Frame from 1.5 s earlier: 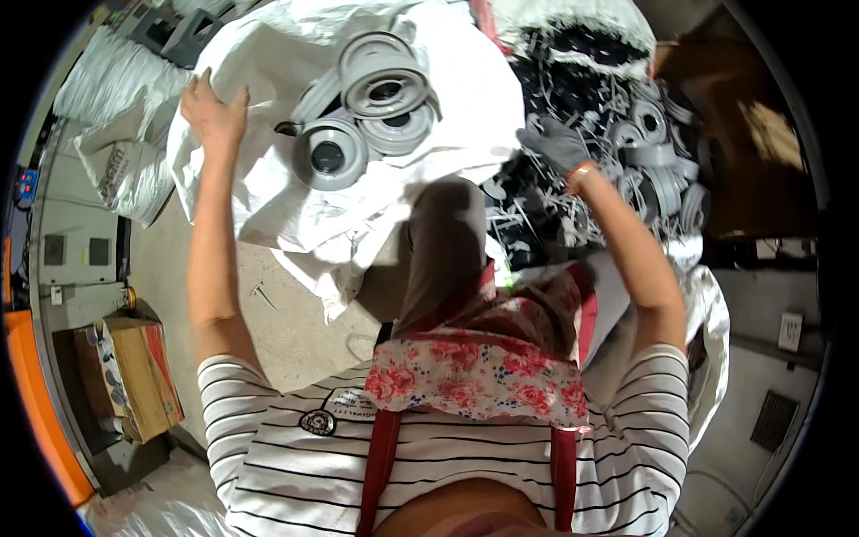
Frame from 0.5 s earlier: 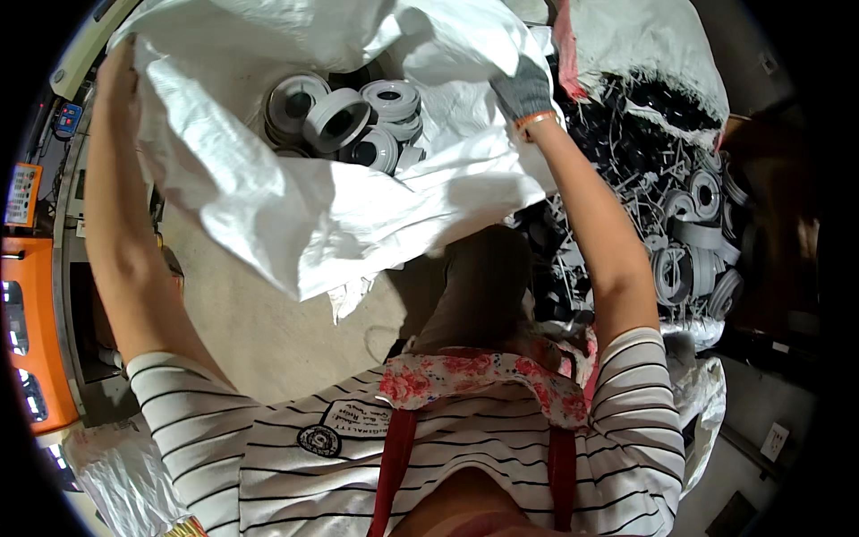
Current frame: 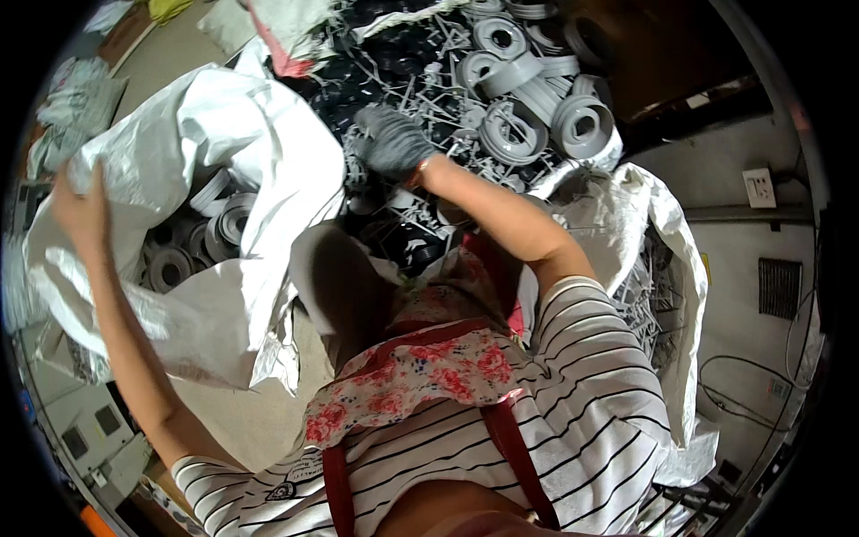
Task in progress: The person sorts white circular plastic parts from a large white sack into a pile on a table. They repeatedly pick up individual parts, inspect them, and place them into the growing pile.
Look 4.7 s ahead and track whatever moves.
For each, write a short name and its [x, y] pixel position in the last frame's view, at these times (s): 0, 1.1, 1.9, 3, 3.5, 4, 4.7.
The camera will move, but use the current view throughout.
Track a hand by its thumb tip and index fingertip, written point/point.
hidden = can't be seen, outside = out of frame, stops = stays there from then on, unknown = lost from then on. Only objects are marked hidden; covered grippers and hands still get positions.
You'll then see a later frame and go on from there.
left hand: [95, 160]/[68, 157] [347, 162]/[349, 164] [359, 177]/[347, 174] [340, 153]/[352, 152] [361, 165]/[366, 162] [376, 189]/[372, 155] [371, 163]/[350, 144]
right hand: [357, 138]/[366, 115] [484, 143]/[486, 106] [521, 51]/[555, 41] [489, 123]/[490, 109] [543, 87]/[559, 77] [516, 153]/[502, 127] [450, 92]/[441, 76]

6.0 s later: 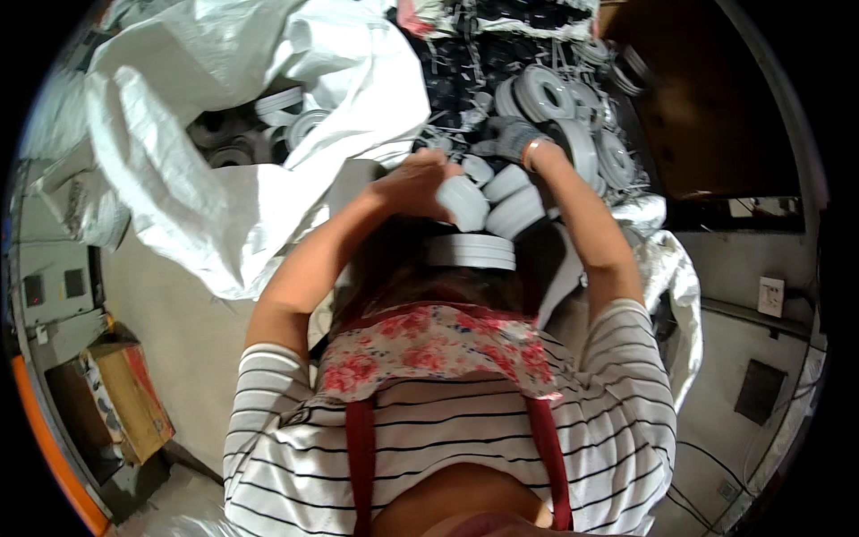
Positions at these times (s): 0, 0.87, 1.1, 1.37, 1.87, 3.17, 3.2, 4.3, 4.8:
grey round plastic lid: [462, 203] [440, 210] [444, 208] [439, 197] [425, 176] hidden hidden hidden hidden
grey round plastic lid: [471, 251] [471, 251] [471, 251] [471, 251] [471, 251] [471, 251] [471, 251] [428, 186] [395, 168]
grey round plastic lid: hidden hidden hidden [502, 177] [502, 177] [443, 166] [451, 172] [490, 159] [490, 159]
black plastic cap: hidden [497, 133] [499, 159] [481, 191] [460, 204] hidden hidden hidden hidden
left hand: [451, 220]/[457, 176] [370, 198]/[366, 193] [437, 234]/[435, 222] [436, 206]/[439, 202] [407, 193]/[409, 184] [411, 178]/[411, 155] [411, 182]/[410, 157] [416, 170]/[424, 183] [400, 192]/[388, 170]
right hand: [477, 152]/[491, 133] [500, 138]/[505, 134] [511, 153]/[505, 153] [494, 191]/[497, 181] [454, 201]/[460, 190] [448, 212]/[455, 158] [451, 213]/[456, 160] [446, 212]/[441, 179] [459, 207]/[466, 167]

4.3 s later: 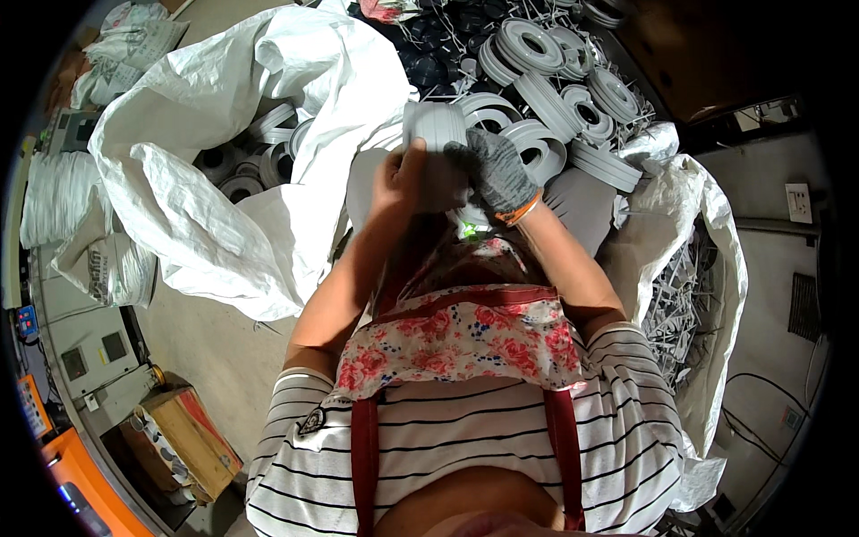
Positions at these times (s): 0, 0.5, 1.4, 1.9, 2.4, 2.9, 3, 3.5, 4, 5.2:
large white woven sack: [248, 158] [248, 158] [250, 180] [245, 162] stops
grey round plastic lid: [435, 154] [397, 145] hidden hidden hidden hidden hidden hidden hidden hidden
grey round plastic lid: [486, 114] [486, 114] [468, 132] [408, 145] [419, 162] [316, 123] [253, 132] [231, 180] stops
grey round plastic lid: hidden hidden [499, 79] [499, 79] [499, 79] [499, 79] [516, 75] [413, 120] [360, 145] [410, 149]
grey round plastic lid: hidden hidden hidden [531, 149] [531, 149] [531, 149] [532, 143] [534, 116] [535, 94] [566, 96]
black plastic cap: hidden hidden [469, 141] [426, 142] [436, 169] hidden hidden hidden hidden hidden
left hand: [420, 146]/[432, 158] [410, 171]/[394, 154] [209, 203]/[216, 210] [391, 155]/[404, 149] [415, 170]/[418, 160] [358, 149]/[287, 119] [296, 133]/[233, 128] [362, 132]/[376, 118] [344, 157]/[341, 134] [391, 159]/[406, 147]
right hand: [462, 180]/[448, 148] [473, 171]/[468, 128] [480, 124]/[484, 113] [423, 152]/[430, 115] [432, 183]/[422, 144] [417, 162]/[413, 122] [456, 102]/[453, 57] [444, 82]/[435, 56] [545, 73]/[543, 53] [425, 174]/[410, 119]

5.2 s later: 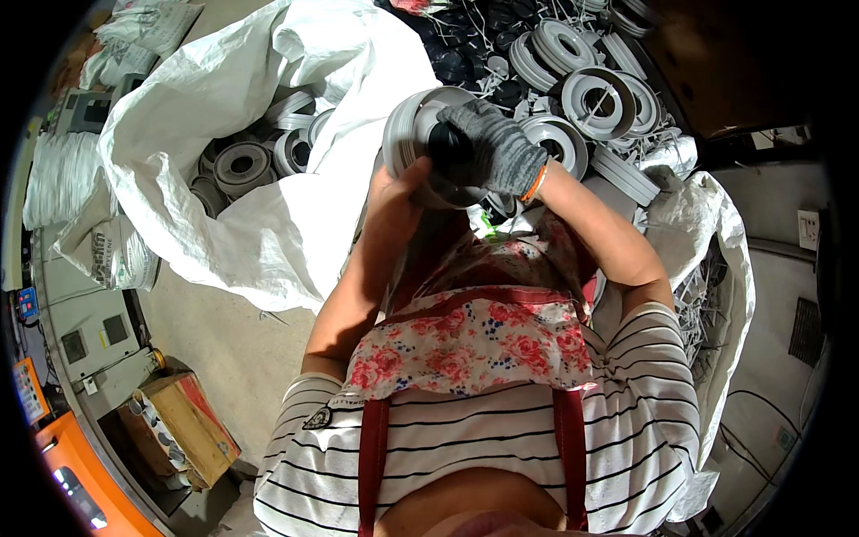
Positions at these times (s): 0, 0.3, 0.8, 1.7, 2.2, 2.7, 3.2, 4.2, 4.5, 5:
grey round plastic lid: [435, 145] [440, 158] [410, 140] [261, 125] [261, 125] [261, 125] [261, 125] hidden hidden hidden
grey round plastic lid: hidden hidden hidden [483, 157] [433, 157] [440, 178] [450, 187] [257, 138] stops
grey round plastic lid: [553, 148] [553, 148] [553, 148] [553, 148] [553, 148] [553, 148] [553, 148] [496, 132] [442, 119] [432, 141]
black plastic cap: [450, 144] [453, 162] [424, 144] [261, 125] [261, 125] [261, 125] [261, 125] hidden hidden hidden
black plastic cap: hidden hidden hidden [513, 100] [447, 153] [453, 178] [457, 182] hidden hidden hidden
left hand: [419, 157]/[434, 144] [420, 156]/[439, 150] [418, 162]/[418, 143] [494, 175]/[492, 174] [421, 173]/[435, 150] [423, 185]/[438, 168] [427, 187]/[449, 173] [450, 152]/[440, 134] [452, 142]/[449, 139] [434, 162]/[432, 143]
right hand: [452, 173]/[440, 115] [460, 175]/[436, 138] [452, 183]/[444, 164] [519, 107]/[522, 100] [445, 177]/[440, 116] [455, 191]/[436, 151] [449, 192]/[437, 180] [522, 100]/[527, 88] [526, 147]/[530, 146] [520, 160]/[531, 141]

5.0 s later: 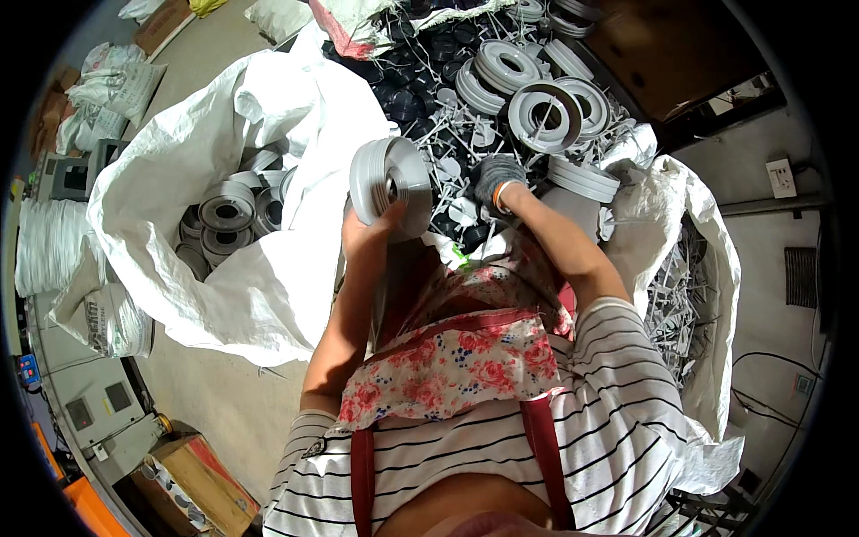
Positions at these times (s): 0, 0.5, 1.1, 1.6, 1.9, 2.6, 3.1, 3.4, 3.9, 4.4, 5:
grey round plastic lid: [391, 187] [410, 191] [409, 186] [413, 186] [263, 149] [225, 210] stops
grey round plastic lid: [544, 117] [544, 117] [544, 117] [544, 117] [545, 119] [412, 126] [375, 179] [411, 191] [418, 212] [422, 219] [411, 195]
black plastic cap: [481, 175] [426, 188] [424, 190] [431, 193] hidden hidden hidden hidden hidden hidden hidden
black plastic cap: hidden hidden hidden hidden hidden hidden [448, 171] [426, 189] [427, 212] [431, 221] [423, 200]
left hand: [397, 206]/[393, 188] [408, 212]/[412, 199] [424, 222]/[414, 204] [428, 227]/[414, 202] [316, 154]/[252, 142] [429, 163]/[412, 147] [398, 194]/[391, 184] [400, 206]/[411, 198] [397, 206]/[409, 203] [401, 210]/[418, 214] [417, 224]/[409, 206]
right hand: [482, 187]/[490, 167] [424, 214]/[423, 157] [424, 209]/[431, 202] [430, 215]/[422, 182] [557, 111]/[566, 107] [462, 214]/[457, 214] [449, 187]/[455, 165] [421, 209]/[423, 155] [436, 240]/[413, 189] [430, 237]/[413, 190] [426, 228]/[452, 216]

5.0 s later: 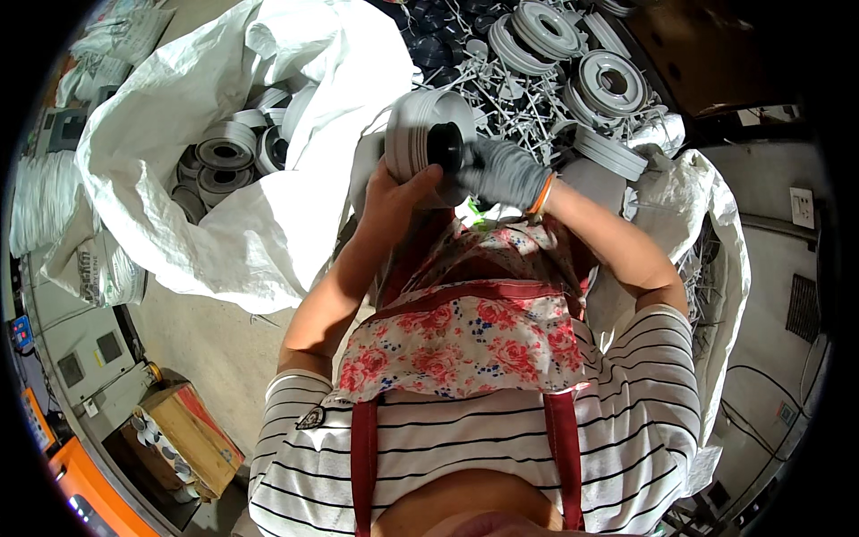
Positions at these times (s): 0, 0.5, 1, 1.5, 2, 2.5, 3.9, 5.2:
grey round plastic lid: [428, 142] [228, 112] [223, 143] stops
grey round plastic lid: [609, 153] [589, 146] [426, 131] [439, 141] [441, 156] [431, 130] [404, 98] [411, 97]
black plastic cap: [444, 148] [230, 116] hidden hidden hidden hidden hidden hidden
black plastic cap: hidden hidden hidden [465, 132] [452, 154] [451, 137] [424, 121] [433, 116]
left hand: [439, 171]/[429, 152] [325, 97]/[288, 77] [389, 141]/[410, 131] [424, 152]/[430, 140] [418, 150]/[430, 150] [441, 161]/[437, 143] [418, 158]/[402, 129] [439, 157]/[425, 128]
right hand: [446, 178]/[473, 168] [591, 147]/[598, 133] [484, 163]/[477, 164] [477, 121]/[475, 112] [457, 171]/[438, 142] [444, 147]/[452, 127] [404, 138]/[418, 104] [451, 159]/[438, 138]

